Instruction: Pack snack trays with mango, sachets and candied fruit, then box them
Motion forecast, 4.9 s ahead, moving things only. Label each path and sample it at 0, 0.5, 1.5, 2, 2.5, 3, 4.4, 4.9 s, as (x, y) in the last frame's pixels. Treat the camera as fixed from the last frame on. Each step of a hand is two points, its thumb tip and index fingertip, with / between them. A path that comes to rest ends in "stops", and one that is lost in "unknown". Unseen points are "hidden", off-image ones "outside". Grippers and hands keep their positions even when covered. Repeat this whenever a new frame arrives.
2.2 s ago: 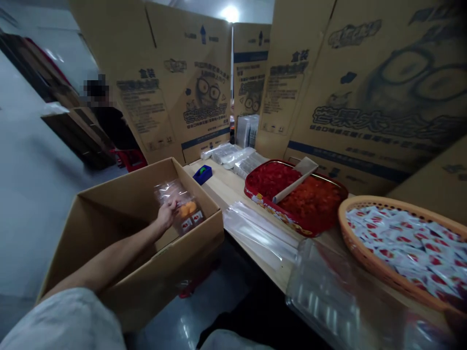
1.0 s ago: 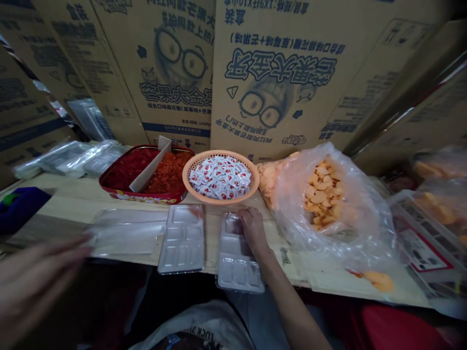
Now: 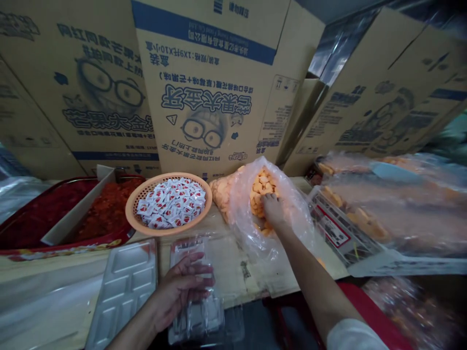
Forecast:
clear compartment tray: (197, 292) (196, 291) (189, 286) (166, 312) (130, 320) (107, 314) (95, 284) (79, 285)
mango slice: hidden (212, 252) (195, 248) (175, 260) (137, 267) (110, 269) (68, 259) (54, 263)
mango slice: hidden hidden hidden (191, 261) (146, 269) (127, 272) (88, 248) (75, 251)
white and red sachet: hidden hidden hidden hidden hidden hidden (147, 210) (61, 288)
left hand: (204, 278)/(202, 256) (210, 283)/(208, 254) (185, 287)/(189, 259) (158, 307)/(171, 270) (119, 322)/(134, 283) (90, 322)/(107, 281) (63, 305)/(73, 267) (55, 313)/(63, 270)
right hand: (264, 202)/(260, 201) (211, 238)/(211, 237) (259, 200)/(259, 199) (191, 253)/(181, 263) (155, 263)/(144, 265) (125, 264)/(119, 263) (139, 211)/(146, 213) (92, 249)/(93, 251)

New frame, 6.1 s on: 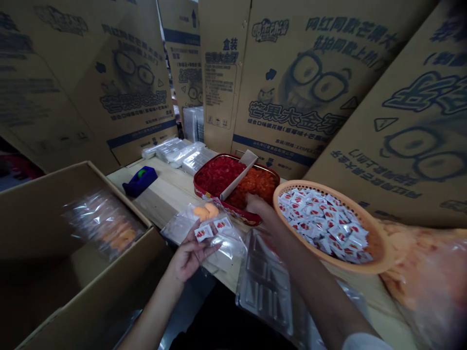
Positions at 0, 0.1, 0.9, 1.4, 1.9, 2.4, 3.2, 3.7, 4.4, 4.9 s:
clear compartment tray: (217, 231) (215, 231) (207, 223) (207, 223) (205, 225) (205, 226) (202, 227) (202, 226) (203, 228) (206, 229)
mango slice: (201, 213) (200, 213) (190, 208) (189, 207) (190, 208) (188, 209) (184, 209) (186, 209) (188, 210) (192, 213)
mango slice: (212, 210) (210, 210) (200, 204) (199, 204) (201, 206) (198, 206) (195, 205) (196, 206) (198, 207) (203, 210)
white and red sachet: (204, 232) (202, 232) (194, 225) (195, 225) (195, 224) (193, 225) (190, 225) (191, 226) (192, 227) (195, 230)
white and red sachet: (222, 225) (220, 224) (210, 217) (210, 216) (211, 217) (209, 218) (206, 218) (208, 219) (208, 219) (212, 223)
orange candied fruit piece: hidden hidden (233, 211) (221, 231) (204, 243) (200, 245) (196, 245) (197, 246) (199, 246) (201, 251)
left hand: (203, 247)/(200, 219) (202, 245)/(199, 219) (197, 238)/(191, 213) (197, 237)/(191, 212) (197, 236)/(193, 213) (195, 237)/(190, 213) (191, 237)/(187, 214) (191, 237)/(187, 214) (193, 237)/(190, 215) (196, 243)/(194, 219)
right hand: (246, 214)/(245, 205) (246, 214)/(245, 207) (237, 213)/(234, 209) (229, 223)/(225, 221) (202, 238)/(198, 238) (229, 211)/(224, 209) (218, 203)/(214, 205) (205, 190)/(207, 187) (218, 184)/(214, 184) (228, 230)/(222, 229)

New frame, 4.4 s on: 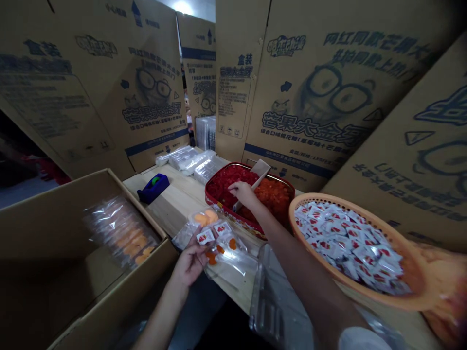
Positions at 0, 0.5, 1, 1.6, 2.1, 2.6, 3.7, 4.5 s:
clear compartment tray: (216, 238) (219, 240) (221, 250) (225, 259) (244, 294) (254, 290) (329, 324) (396, 266)
mango slice: (201, 219) (205, 223) (207, 229) (215, 234) (230, 241) (247, 249) (323, 270) (459, 243)
mango slice: (211, 216) (216, 220) (219, 228) (227, 234) (243, 243) (260, 253) (347, 286) outside
white and red sachet: (205, 236) (208, 241) (210, 249) (214, 255) (234, 280) (240, 277) (309, 301) (394, 237)
white and red sachet: (221, 229) (226, 234) (229, 242) (234, 253) (250, 267) (269, 284) (353, 330) (435, 287)
orange candied fruit piece: (212, 258) (214, 263) (215, 274) (214, 283) (233, 320) (236, 315) (300, 339) (342, 239)
orange candied fruit piece: (233, 244) (238, 251) (241, 261) (243, 278) (269, 322) (273, 322) outside (387, 301)
red candied fruit piece: hidden (225, 257) (228, 270) (227, 281) (249, 323) (254, 322) outside (356, 272)
clear plastic tray lid: (277, 301) (277, 301) (281, 302) (299, 331) (248, 291) (256, 293) (339, 332) (458, 300)
clear plastic sleeve: hidden hidden hidden hidden (205, 246) (205, 246) (222, 246) (282, 293)
left hand: (206, 248)/(203, 224) (209, 255)/(207, 228) (210, 265)/(207, 235) (211, 269)/(214, 240) (233, 281)/(236, 257) (238, 279)/(242, 255) (239, 233)/(239, 234) (281, 291)/(269, 292)
right hand: (231, 193)/(226, 192) (243, 243)/(237, 242) (281, 252)/(275, 246) (285, 242)/(281, 254) (226, 227)/(231, 225) (270, 254)/(265, 253) (357, 315)/(352, 303) outside/(452, 269)

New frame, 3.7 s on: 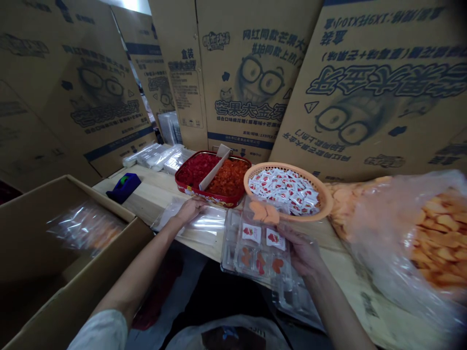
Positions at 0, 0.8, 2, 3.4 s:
clear compartment tray: (263, 241) (288, 189) (266, 184) (243, 238)
mango slice: (258, 210) (309, 165) (288, 167) (243, 206)
mango slice: (271, 215) (323, 177) (299, 179) (256, 211)
white and red sachet: (251, 232) (284, 172) (259, 173) (230, 228)
white and red sachet: (275, 239) (304, 194) (273, 195) (256, 238)
orange candied fruit piece: (246, 257) (260, 183) (234, 183) hidden
orange candied fruit piece: (277, 265) (285, 212) (253, 211) (255, 267)
red candied fruit piece: (260, 263) (270, 201) (242, 198) (239, 265)
clear plastic tray lid: (263, 239) (290, 188) (270, 184) (243, 237)
clear plastic sleeve: (196, 222) (230, 230) (219, 270) (222, 290)
left hand: (207, 207)/(208, 208) (224, 225)/(220, 232) (227, 251)/(218, 252) (224, 237)/(226, 226)
right hand: (276, 229)/(276, 224) (315, 185)/(309, 181) (292, 191)/(288, 189) (261, 208)/(264, 190)

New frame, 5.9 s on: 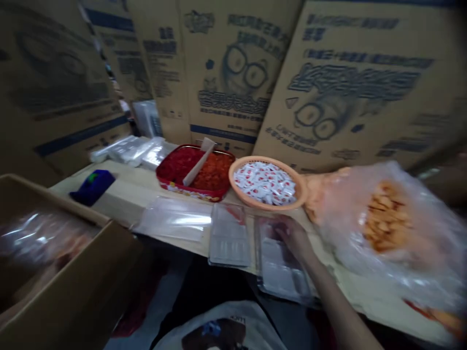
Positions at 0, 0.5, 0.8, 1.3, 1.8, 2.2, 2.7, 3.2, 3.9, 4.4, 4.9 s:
clear compartment tray: (283, 258) (283, 258) (287, 255) (297, 256) (298, 261) (295, 260) (297, 264) (294, 265) (276, 263) (241, 240) (230, 227)
mango slice: hidden hidden hidden hidden hidden (371, 213) (314, 235) (302, 232) (279, 223) (237, 209) (220, 199)
mango slice: hidden hidden hidden hidden hidden hidden hidden hidden (299, 226) (249, 210) (231, 199)
right hand: (281, 230)/(278, 221) (284, 223)/(280, 223) (291, 224)/(285, 219) (355, 216)/(346, 211) (373, 218)/(369, 212) (392, 209)/(384, 205) (389, 202)/(380, 200) unknown

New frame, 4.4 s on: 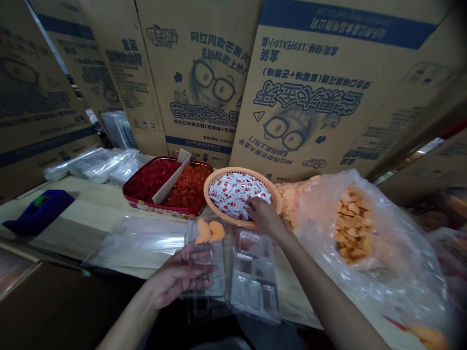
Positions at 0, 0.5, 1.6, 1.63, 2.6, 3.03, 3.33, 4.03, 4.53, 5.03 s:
clear compartment tray: (207, 267) (197, 251) (181, 244) (181, 242) (159, 246) (153, 245) (148, 243) (144, 237) stops
mango slice: (203, 231) (186, 220) (164, 220) (164, 219) (141, 226) (133, 227) (127, 226) (121, 224) stops
mango slice: (216, 231) (197, 219) (176, 217) (175, 217) (151, 222) (146, 221) (140, 220) (133, 218) stops
white and red sachet: hidden (219, 214) (166, 243) (165, 243) (142, 251) (135, 250) (131, 247) (129, 240) stops
white and red sachet: hidden hidden (230, 200) (229, 198) (162, 239) (158, 236) (153, 233) (146, 226) stops
orange candied fruit piece: hidden hidden hidden hidden hidden hidden hidden (142, 247) (141, 263) (139, 264)
orange candied fruit piece: hidden hidden hidden hidden hidden hidden hidden hidden (141, 250) (156, 241)
left hand: (201, 274)/(207, 247) (183, 258)/(191, 232) (159, 261)/(167, 228) (158, 261)/(167, 229) (135, 269)/(144, 236) (129, 268)/(136, 237) (125, 265)/(131, 232) (128, 255)/(130, 227) (128, 256)/(132, 228) (126, 258)/(128, 229)
right hand: (247, 211)/(243, 209) (223, 206)/(226, 207) (227, 198)/(228, 204) (224, 197)/(226, 202) (154, 232)/(156, 235) (170, 204)/(177, 201) (179, 210)/(181, 204) (140, 245)/(141, 245) (140, 247)/(140, 248) (157, 235)/(159, 230)

